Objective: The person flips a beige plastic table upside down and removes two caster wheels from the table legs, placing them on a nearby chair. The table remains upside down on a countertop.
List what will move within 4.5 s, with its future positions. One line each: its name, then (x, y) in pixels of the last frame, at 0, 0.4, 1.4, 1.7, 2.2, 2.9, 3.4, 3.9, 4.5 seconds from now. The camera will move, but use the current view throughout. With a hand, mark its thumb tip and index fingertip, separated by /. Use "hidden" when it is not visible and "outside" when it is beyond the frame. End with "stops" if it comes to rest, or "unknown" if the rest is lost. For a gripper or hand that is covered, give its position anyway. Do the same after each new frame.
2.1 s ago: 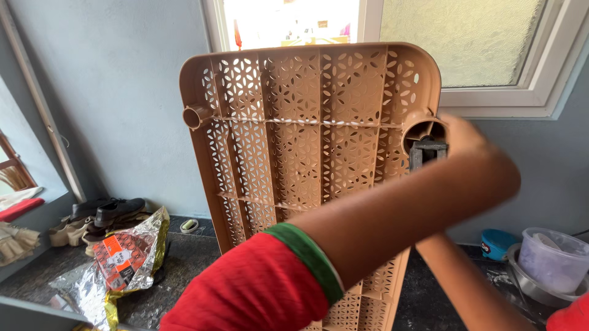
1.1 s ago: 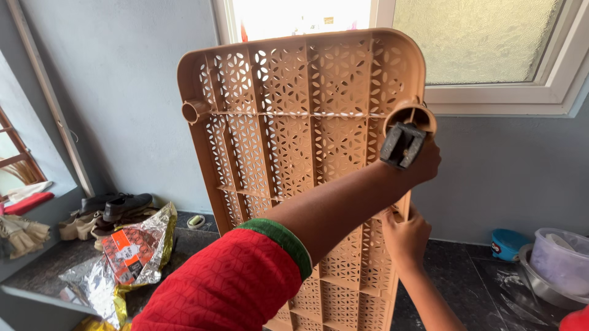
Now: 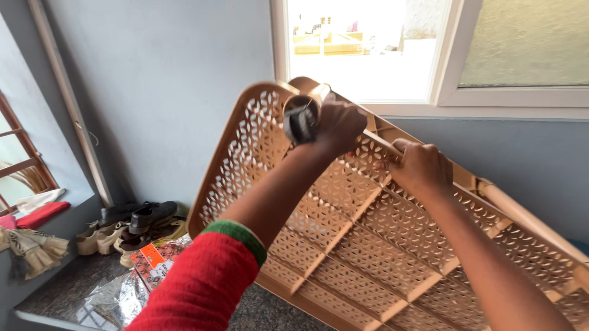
beige plastic table: (377, 225) (378, 225) (372, 231) (375, 231) (379, 237) (383, 236) (381, 237) (365, 230) (363, 231)
black caster wheel: (301, 123) (260, 179) (264, 225) (265, 238) stops
left hand: (357, 128)/(350, 134) (315, 176)/(312, 168) (296, 227)/(296, 206) (281, 216)/(274, 195) (273, 208)/(276, 197) (271, 203)/(273, 196) (272, 204)/(277, 197) (271, 209)/(280, 198) (272, 210)/(277, 210)
right hand: (377, 161)/(389, 156) (348, 186)/(348, 181) (334, 219)/(335, 211) (325, 210)/(328, 198) (301, 214)/(308, 200) (269, 214)/(274, 200) (275, 202)/(286, 198) (270, 204)/(279, 202) (266, 210)/(266, 221)

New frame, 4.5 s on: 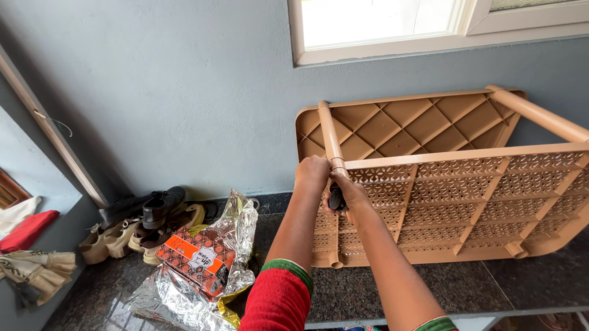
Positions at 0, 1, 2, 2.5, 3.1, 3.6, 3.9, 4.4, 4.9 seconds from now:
left hand: (323, 171)/(327, 171) (323, 176)/(326, 170) (326, 169)/(330, 165) (324, 176)/(330, 161) (322, 192)/(329, 160) (327, 191)/(329, 161) stops
right hand: (331, 172)/(332, 184) (322, 179)/(331, 190) (325, 184)/(341, 185) (327, 185)/(350, 181) (324, 193)/(348, 178) (324, 191)/(346, 180) (325, 187)/(346, 182) (325, 189)/(346, 182) (327, 186)/(349, 188)

